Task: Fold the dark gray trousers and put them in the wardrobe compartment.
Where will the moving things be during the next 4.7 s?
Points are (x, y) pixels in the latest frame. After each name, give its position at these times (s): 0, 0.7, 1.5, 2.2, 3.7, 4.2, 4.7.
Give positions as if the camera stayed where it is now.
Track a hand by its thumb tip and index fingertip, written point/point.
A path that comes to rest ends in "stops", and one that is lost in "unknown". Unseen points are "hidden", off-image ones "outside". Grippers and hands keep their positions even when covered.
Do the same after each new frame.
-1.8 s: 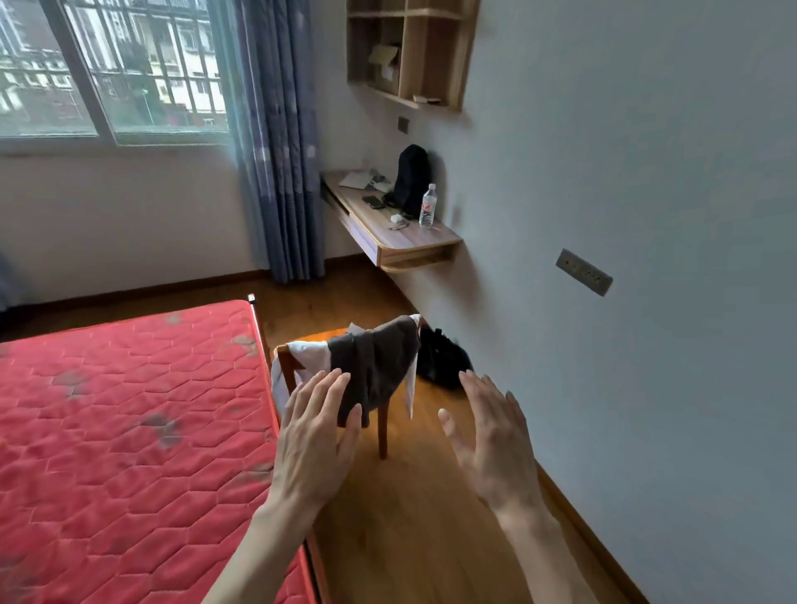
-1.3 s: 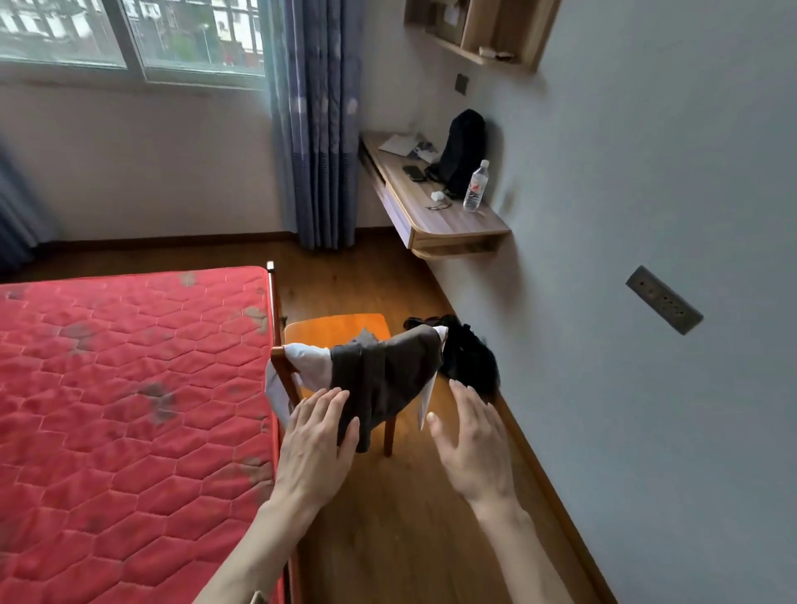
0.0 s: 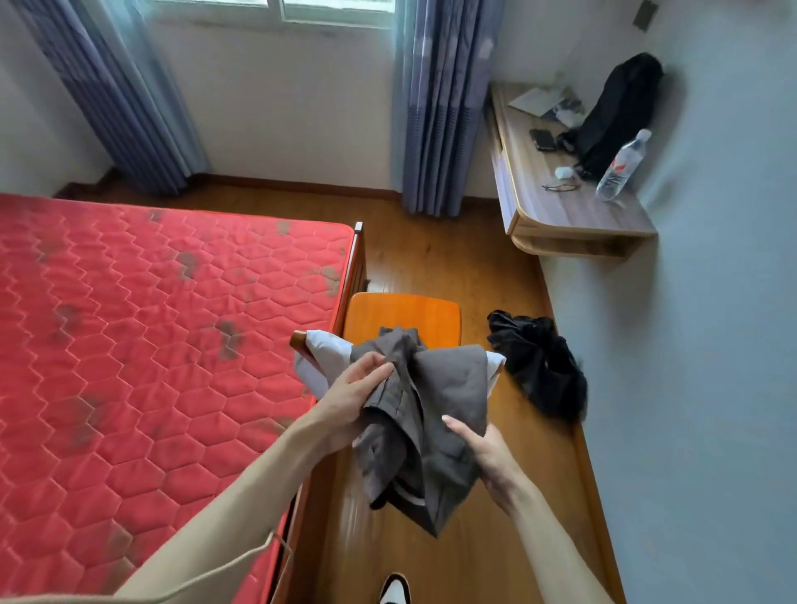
dark gray trousers: (421, 423) (314, 226) outside hidden outside outside outside
left hand: (393, 365)/(392, 374) (146, 160)/(182, 139) outside unknown
right hand: (442, 418)/(449, 408) (393, 103)/outside unknown

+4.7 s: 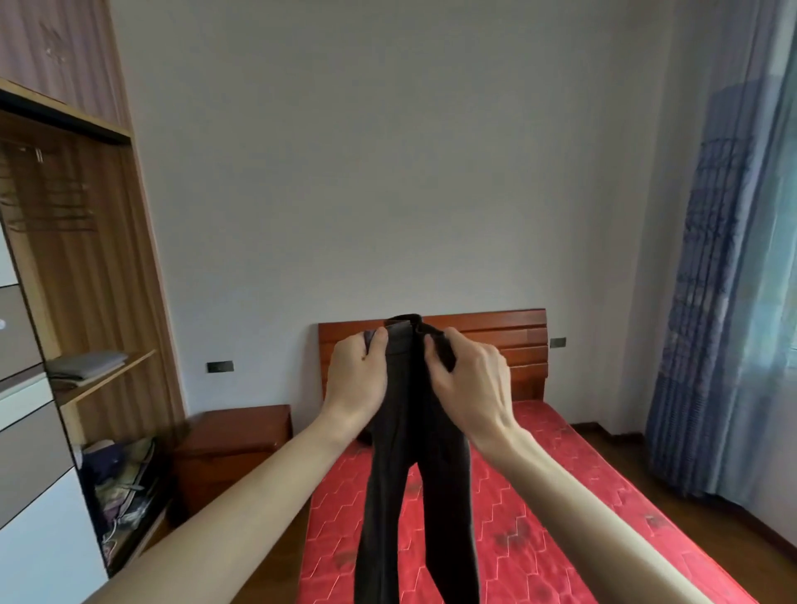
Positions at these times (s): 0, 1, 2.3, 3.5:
dark gray trousers: (417, 448) (386, 509) (375, 392) outside
left hand: (380, 326)/(382, 365) (351, 363)/(365, 364) (356, 287)/(340, 291) outside
right hand: (430, 337)/(444, 363) (417, 387)/(414, 381) (417, 278)/(425, 275) outside

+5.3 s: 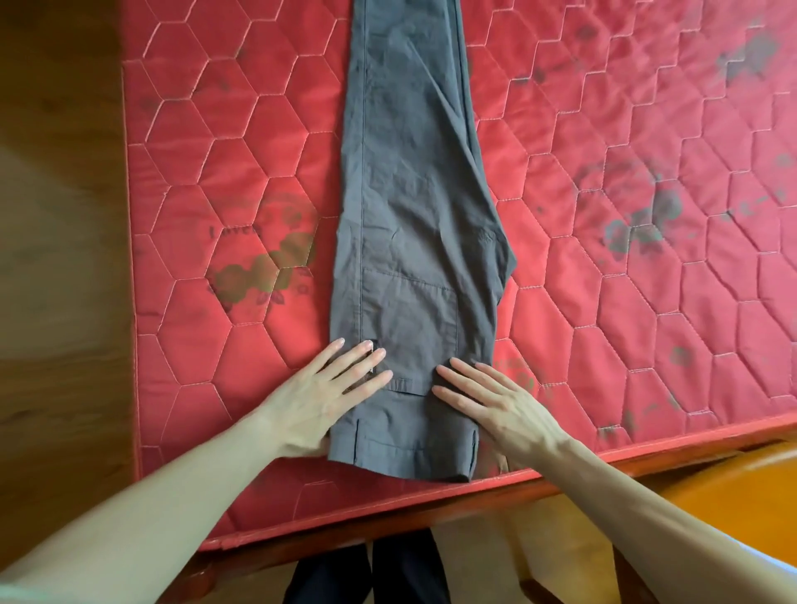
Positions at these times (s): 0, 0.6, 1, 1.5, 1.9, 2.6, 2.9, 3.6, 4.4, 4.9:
dark gray trousers: (415, 237) (426, 232) (428, 234) (429, 205) (428, 202) (429, 208) (433, 212) (432, 210) (437, 231) (434, 229)
left hand: (323, 397)/(381, 358) (395, 399)/(387, 394) (376, 335)/(370, 356) (372, 318)/(359, 321) (396, 318)/(388, 283) (415, 384)/(422, 309) (386, 381)/(413, 315) (389, 349)/(420, 336) (377, 283)/(376, 261) (374, 286)/(361, 244)
right hand: (469, 415)/(439, 384) (482, 374)/(481, 386) (487, 324)/(494, 336) (488, 298)/(503, 325) (495, 301)/(506, 269) (449, 336)/(470, 285) (459, 382)/(459, 314) (527, 360)/(522, 341) (510, 251)/(511, 262) (535, 254)/(552, 234)

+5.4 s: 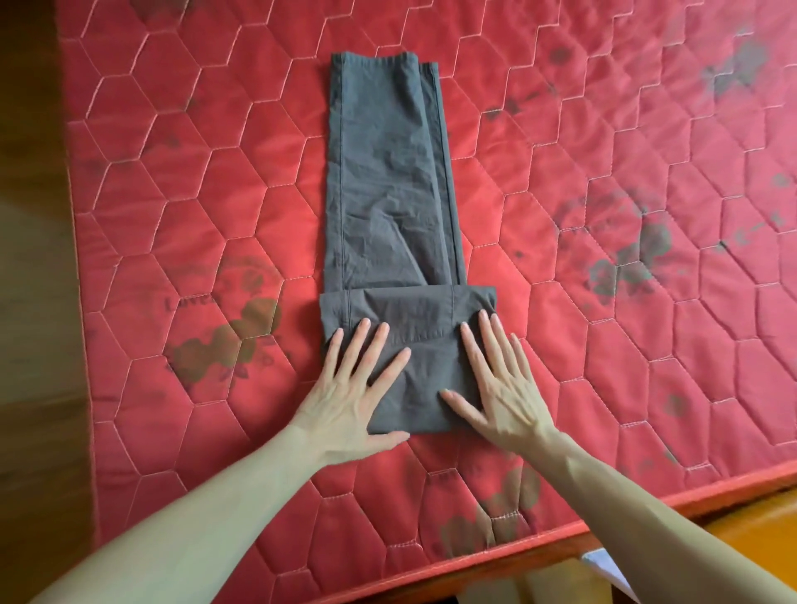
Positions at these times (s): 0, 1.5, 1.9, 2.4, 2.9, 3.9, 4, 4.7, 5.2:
dark gray trousers: (398, 286) (413, 383) (412, 367) (414, 364) (416, 361) (429, 367) (431, 362) (425, 359) (417, 381)
left hand: (401, 430)/(399, 347) (355, 375)/(351, 377) (359, 370)/(336, 345) (397, 454)/(404, 387) (375, 442)/(403, 386) (365, 365)/(349, 347) (375, 383)/(351, 343) (378, 337)/(349, 356) (382, 371)/(368, 361)
right hand: (445, 387)/(471, 325) (502, 378)/(500, 381) (491, 354)/(499, 358) (427, 472)/(443, 391) (470, 451)/(446, 404) (493, 347)/(502, 338) (497, 343)/(507, 335) (494, 348)/(492, 358) (461, 359)/(466, 357)

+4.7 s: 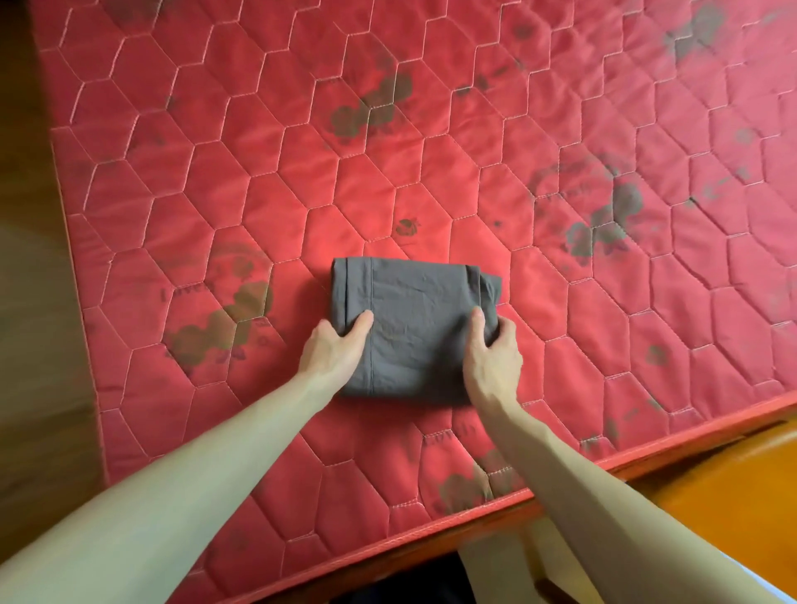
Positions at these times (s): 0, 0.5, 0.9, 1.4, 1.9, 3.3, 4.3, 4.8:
dark gray trousers: (413, 329) (407, 348) (404, 324) hidden hidden hidden hidden hidden
left hand: (367, 310)/(342, 333) (372, 339)/(360, 335) (318, 293)/(307, 298) unknown
right hand: (478, 311)/(478, 323) (446, 323)/(453, 323) (456, 294)/(473, 277) unknown

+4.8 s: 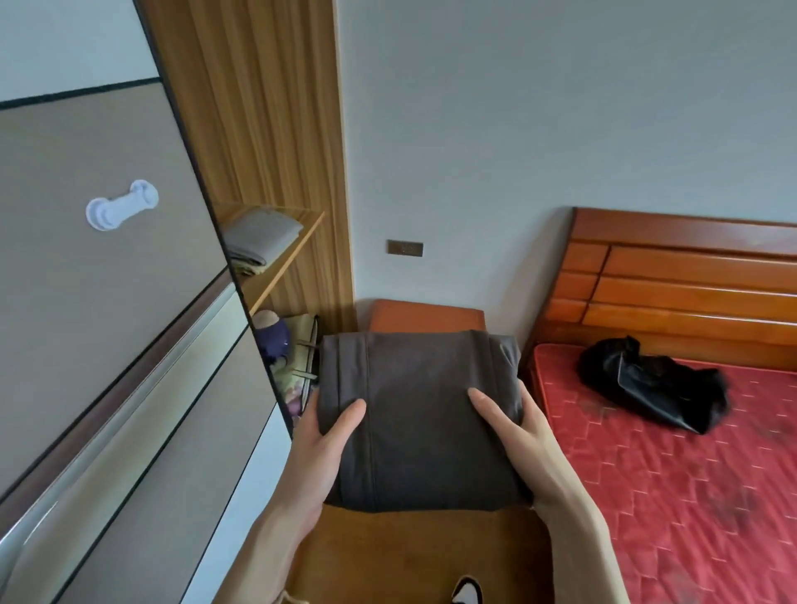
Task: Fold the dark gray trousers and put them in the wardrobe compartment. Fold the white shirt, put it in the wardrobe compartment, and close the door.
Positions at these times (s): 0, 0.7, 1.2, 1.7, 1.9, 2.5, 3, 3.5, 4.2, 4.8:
dark gray trousers: (421, 420) (452, 284) (385, 242) (326, 205) (302, 195) (256, 206) (256, 230) stops
left hand: (359, 402)/(341, 376) (421, 265)/(401, 265) (363, 234)/(346, 233) (305, 198)/(283, 197) (279, 193)/(264, 190) (239, 214)/(230, 210) (244, 235)/(228, 230) (253, 227)/(231, 227) (258, 217)/(235, 219) (318, 302)/(289, 314)
right hand: (473, 388)/(480, 364) (481, 261)/(483, 260) (408, 215)/(412, 212) (343, 184)/(349, 178) (319, 172)/(322, 165) (267, 183)/(266, 180) (267, 210)/(264, 206) (269, 209)/(260, 196) (273, 207)/(259, 200) (297, 258)/(262, 246)

